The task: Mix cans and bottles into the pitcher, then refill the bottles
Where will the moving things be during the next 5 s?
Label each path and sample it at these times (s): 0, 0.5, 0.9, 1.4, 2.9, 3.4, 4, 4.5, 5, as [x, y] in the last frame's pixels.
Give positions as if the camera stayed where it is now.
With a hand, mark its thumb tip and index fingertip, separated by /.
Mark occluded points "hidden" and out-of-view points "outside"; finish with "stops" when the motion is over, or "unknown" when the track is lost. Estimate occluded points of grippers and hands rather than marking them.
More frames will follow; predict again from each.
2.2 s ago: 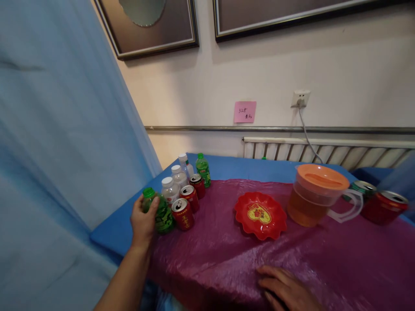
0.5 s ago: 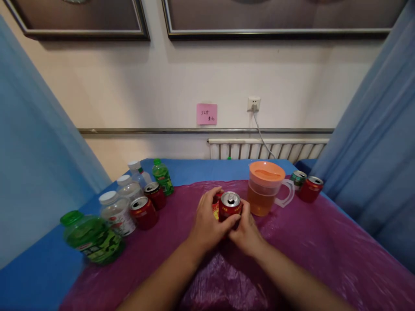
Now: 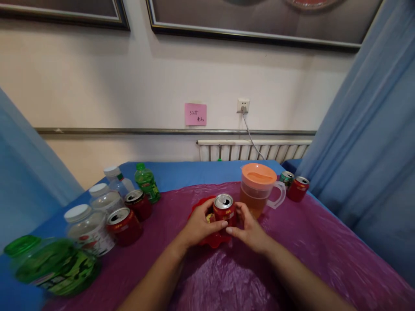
red drink can: [224, 211] [212, 204] [213, 207] [212, 207] [216, 214] stops
clear pitcher with orange lid: [256, 190] [256, 190] [256, 191] [259, 191] [256, 211] stops
left hand: [228, 223]/[224, 199] [216, 212]/[207, 195] [217, 214]/[210, 197] [216, 215]/[209, 197] [222, 224]/[216, 202] stops
right hand: [226, 230]/[230, 206] [282, 192]/[286, 189] [278, 182]/[280, 194] [278, 173]/[286, 185] [258, 186]/[269, 194] unknown

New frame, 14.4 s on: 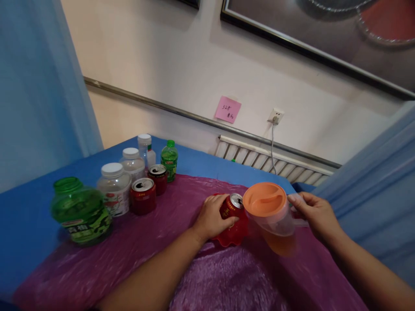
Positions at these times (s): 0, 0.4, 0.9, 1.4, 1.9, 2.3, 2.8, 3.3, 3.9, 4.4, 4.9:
red drink can: [231, 207] [231, 205] [231, 203] [233, 203] [243, 213] [262, 223] [328, 229] [323, 226] [334, 232] stops
clear pitcher with orange lid: [275, 213] [276, 208] [276, 203] stops
left hand: [235, 220]/[234, 198] [235, 216]/[230, 195] [233, 212]/[227, 192] [235, 213]/[229, 193] [237, 221]/[238, 198] [241, 237]/[243, 200] [235, 208]/[234, 194] [233, 206]/[233, 198] [230, 209]/[234, 202] [232, 200]/[233, 194] [218, 207]/[217, 195]

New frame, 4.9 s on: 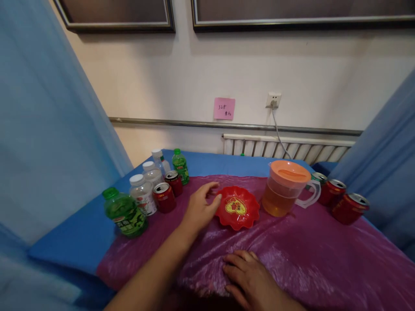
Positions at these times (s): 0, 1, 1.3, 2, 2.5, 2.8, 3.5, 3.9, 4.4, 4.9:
red drink can: [165, 197] [169, 194] [173, 195] [243, 199] [247, 200] [234, 190] [232, 190] [234, 192] [237, 195] [238, 197]
clear pitcher with orange lid: [284, 188] [284, 188] [284, 188] [284, 188] [284, 188] [284, 188] [282, 186] [282, 187] [280, 204] [278, 208]
left hand: [218, 195]/[217, 186] [173, 196]/[171, 193] [179, 191]/[172, 186] [247, 198]/[233, 177] [245, 208]/[251, 190] [238, 199]/[233, 183] [235, 199]/[229, 182] [236, 201]/[230, 184] [239, 206]/[234, 186] [240, 209]/[236, 188]
right hand: [227, 289]/[219, 271] [226, 290]/[219, 272] [222, 292]/[218, 271] [234, 215]/[249, 194] [258, 206]/[246, 194] [260, 207]/[259, 203] [308, 177]/[309, 189] [307, 173]/[312, 186] [299, 180]/[305, 193] [288, 183]/[301, 197]

